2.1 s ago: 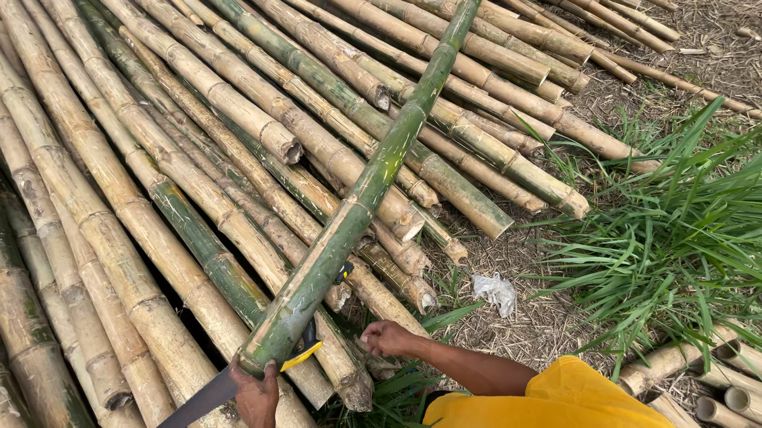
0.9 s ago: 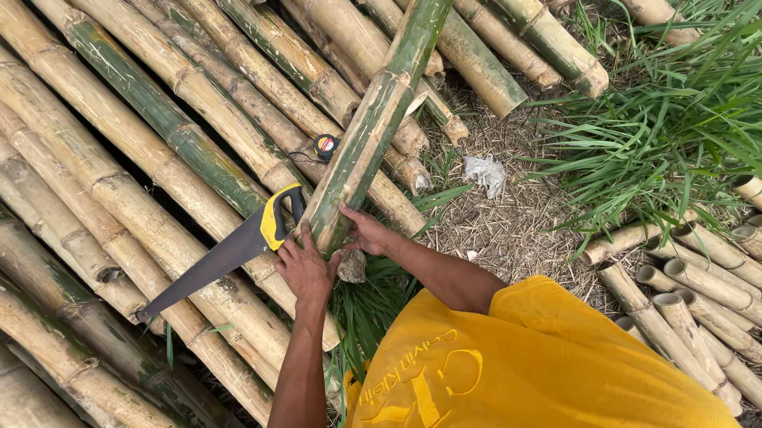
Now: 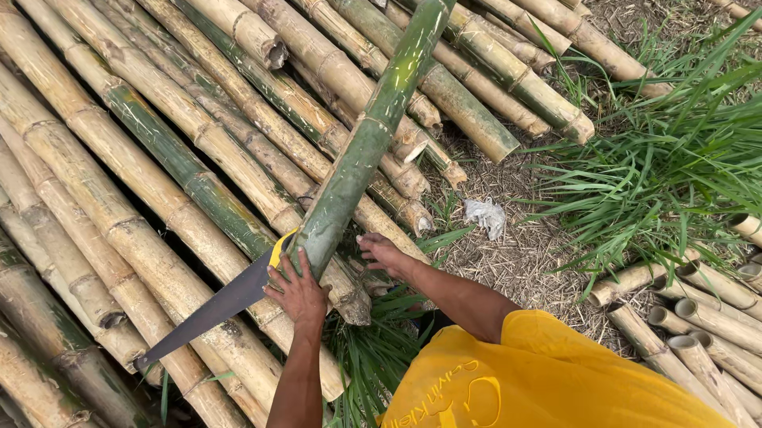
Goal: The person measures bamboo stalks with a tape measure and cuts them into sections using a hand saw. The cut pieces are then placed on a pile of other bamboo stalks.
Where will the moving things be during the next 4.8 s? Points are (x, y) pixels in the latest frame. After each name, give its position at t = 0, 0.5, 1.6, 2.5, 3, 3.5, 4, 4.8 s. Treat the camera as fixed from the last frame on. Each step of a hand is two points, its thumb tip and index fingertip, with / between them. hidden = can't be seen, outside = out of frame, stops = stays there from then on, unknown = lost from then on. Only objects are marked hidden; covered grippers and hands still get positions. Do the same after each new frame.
long green and tan bamboo pole: (375, 128) (374, 172) (324, 225) (339, 246) (292, 288) (281, 279) (301, 269) (306, 268)
hand saw with yellow handle: (232, 300) (232, 300) (232, 300) (232, 300) (232, 300) (232, 300) (211, 316) (167, 234)
left hand: (329, 294)/(298, 253) (344, 301)/(319, 273) (314, 300)/(276, 261) outside (259, 413)/(205, 376) (248, 388)/(207, 350) (293, 345)/(252, 312) (295, 350)/(254, 320)
right hand: (360, 238)/(363, 239) (371, 239)/(381, 234) (297, 368)/(294, 346) (364, 207)/(352, 212) (289, 288)/(296, 281) (311, 287)/(315, 276) (281, 240)/(274, 229) (232, 194)/(231, 184)

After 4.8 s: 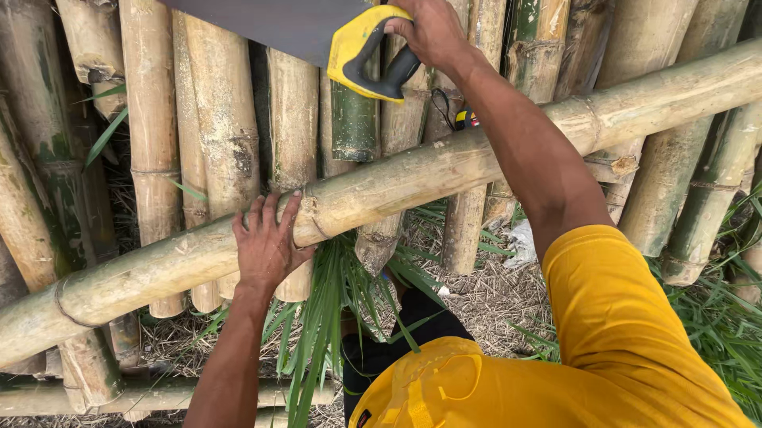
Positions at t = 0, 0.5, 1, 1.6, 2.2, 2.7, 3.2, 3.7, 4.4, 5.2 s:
long green and tan bamboo pole: (387, 188) (394, 177) (360, 188) (274, 188) (274, 188) (274, 188) (274, 188) (274, 188) (274, 188) (324, 186)
hand saw with yellow handle: (292, 24) (278, 69) stops
black and yellow tape measure: (466, 119) (466, 119) (469, 113) (431, 305) outside outside (412, 420) (301, 351) (481, 255) (493, 237)
left hand: (311, 255)/(296, 195) (313, 250)/(296, 180) (315, 242)/(298, 182) (378, 339)/(375, 320) (299, 395)/(296, 383) (248, 421)/(245, 411) (25, 388)/(26, 381) (96, 331)/(104, 331) (244, 295)/(252, 296) (435, 196)/(393, 150)
right hand: (388, 26)/(398, 10) (464, 202)/(469, 192) (449, 132)/(465, 106) (457, 270)/(438, 268) (311, 387)/(307, 378) (349, 404)/(351, 361) (402, 335)/(407, 319) (265, 331)/(279, 310) (455, 212)/(477, 194) (467, 195)/(486, 183)

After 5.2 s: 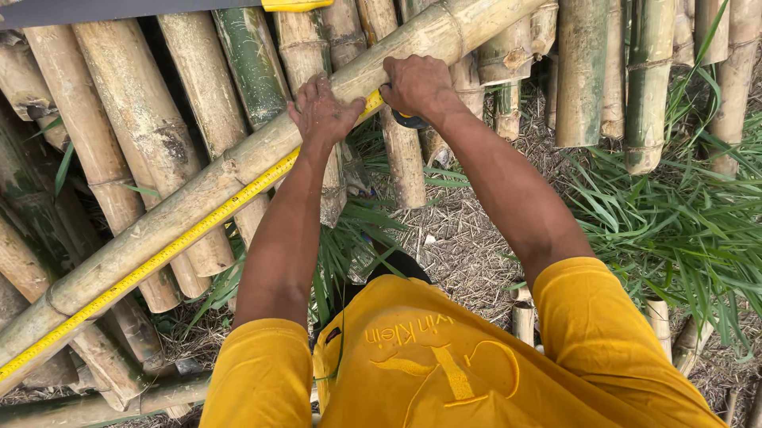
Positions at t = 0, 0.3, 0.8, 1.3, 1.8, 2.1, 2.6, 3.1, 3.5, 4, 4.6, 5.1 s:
long green and tan bamboo pole: (286, 137) (287, 136) (293, 145) (334, 111) (315, 124) (301, 132) (304, 144) (323, 116) (333, 104) (333, 98) (329, 100) (330, 104)
hand saw with yellow handle: (167, 6) (167, 6) (167, 6) (167, 6) (167, 6) (167, 6) outside outside (347, 92) (406, 192) (401, 180) (306, 62)
black and yellow tape measure: (407, 115) (406, 118) (417, 165) (399, 265) (431, 188) (354, 25) (222, 84) stops
left hand: (363, 105)/(322, 77) (362, 108)/(319, 76) (364, 108)/(321, 77) (362, 109)/(319, 76) (349, 103)/(308, 72) (345, 100)/(301, 69) (344, 101)/(308, 72) (338, 90)/(307, 78) (340, 89)/(307, 76) (338, 91)/(308, 78) (333, 85)/(306, 78) (348, 123)/(307, 67)
right hand: (382, 90)/(398, 78) (382, 91)/(395, 80) (392, 166)/(396, 158) (369, 253)/(373, 251) (423, 158)/(416, 160) outside (274, 1)/outside (321, 60)/(309, 12) (410, 178)/(412, 171) (459, 279)/(458, 272) (459, 260)/(454, 245) (372, 143)/(375, 141)

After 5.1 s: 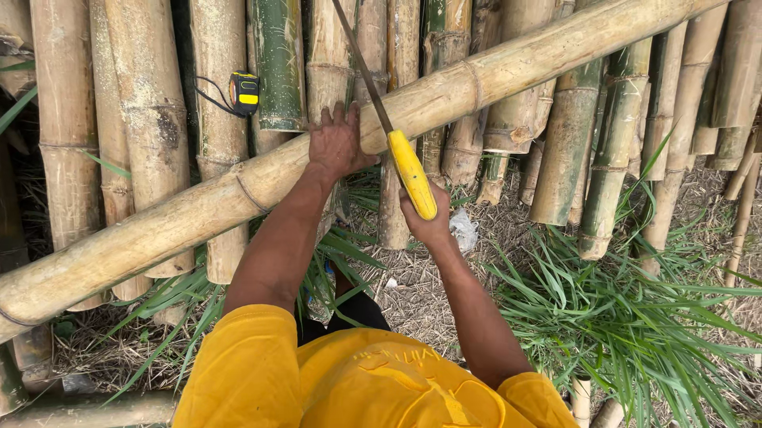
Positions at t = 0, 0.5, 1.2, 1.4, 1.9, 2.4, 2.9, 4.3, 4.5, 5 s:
long green and tan bamboo pole: (351, 137) (347, 138) (347, 140) (351, 134) (349, 141) (350, 146) (351, 141) (346, 137) (343, 141) (335, 137)
hand saw with yellow handle: (381, 113) (376, 99) (400, 133) (443, 240) (418, 164) (397, 105) (406, 124) (407, 138) (464, 265) (423, 176)
left hand: (375, 166)/(351, 102) (375, 167)/(352, 103) (380, 160)/(359, 96) (379, 159)/(357, 99) (384, 160)/(364, 98) (385, 165)/(366, 103) (385, 164)/(365, 103) (385, 160)/(364, 96) (384, 156)/(362, 100) (382, 154)/(359, 95)
right hand: (402, 194)/(405, 193) (391, 169)/(394, 168) (420, 217)/(423, 216) (476, 346)/(474, 332) (436, 248)/(437, 245) (408, 179)/(409, 173) (420, 203)/(421, 200) (424, 219)/(427, 216) (490, 367)/(487, 348) (446, 276)/(447, 273)

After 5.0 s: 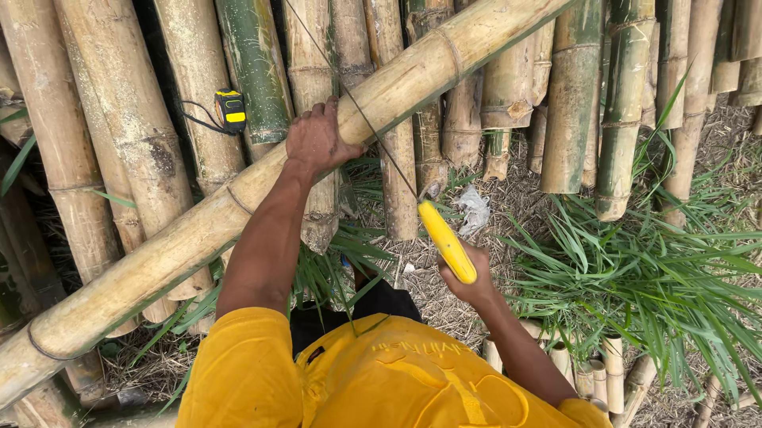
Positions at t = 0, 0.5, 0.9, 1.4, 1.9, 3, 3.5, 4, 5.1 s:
long green and tan bamboo pole: (312, 143) (376, 113) (378, 105) (380, 75) (371, 55) (365, 64) (364, 52) (349, 65) (345, 41)
hand saw with yellow handle: (399, 169) (328, 80) (398, 191) (267, 52) (258, 81) (328, 165) (386, 247) (247, 100) (251, 115)
left hand: (361, 152)/(329, 96) (360, 165)/(328, 107) (355, 155)/(320, 99) (310, 155)/(276, 101) (288, 165)/(249, 103) (295, 165)/(259, 102) (289, 159)/(251, 95) (275, 177)/(234, 110) (260, 167)/(217, 92)
right hand: (444, 264)/(444, 261) (384, 205)/(387, 195) (440, 286)/(439, 275) (323, 185)/(326, 175) (314, 200)/(314, 184) (374, 262)/(378, 252) (430, 336)/(429, 327) (311, 220)/(315, 209) (314, 217)/(318, 212)

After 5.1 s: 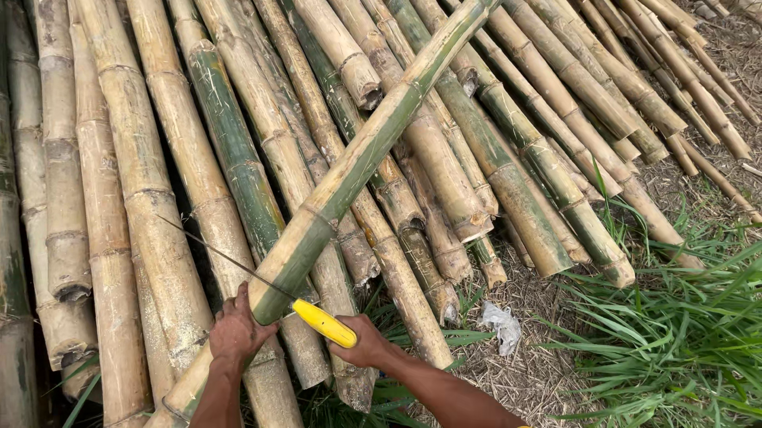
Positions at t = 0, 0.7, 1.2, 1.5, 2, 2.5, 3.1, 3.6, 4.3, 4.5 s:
long green and tan bamboo pole: (319, 220) (310, 223) (311, 217) (307, 218) (295, 230) (282, 255) (249, 299) (246, 314) (281, 311) (266, 321)
hand saw with yellow handle: (268, 283) (242, 281) (298, 305) (327, 323) (262, 282) (248, 276) (269, 271) (318, 297) (307, 280) (335, 294)
left hand: (280, 327)/(240, 282) (274, 334)/(238, 289) (275, 332)/(236, 292) (270, 333)/(231, 291) (270, 325)/(228, 283) (268, 326)/(232, 280) (273, 314)/(232, 269) (277, 320)/(237, 278) (316, 317)/(275, 285) (305, 316)/(254, 284)
right hand: (331, 347)/(333, 342) (321, 342)/(318, 335) (374, 369)/(376, 362) (409, 389)/(407, 383) (343, 346)/(342, 341) (324, 339)/(325, 333) (335, 321)/(333, 317) (384, 348)/(382, 340) (373, 315)/(367, 310) (412, 334)/(410, 332)

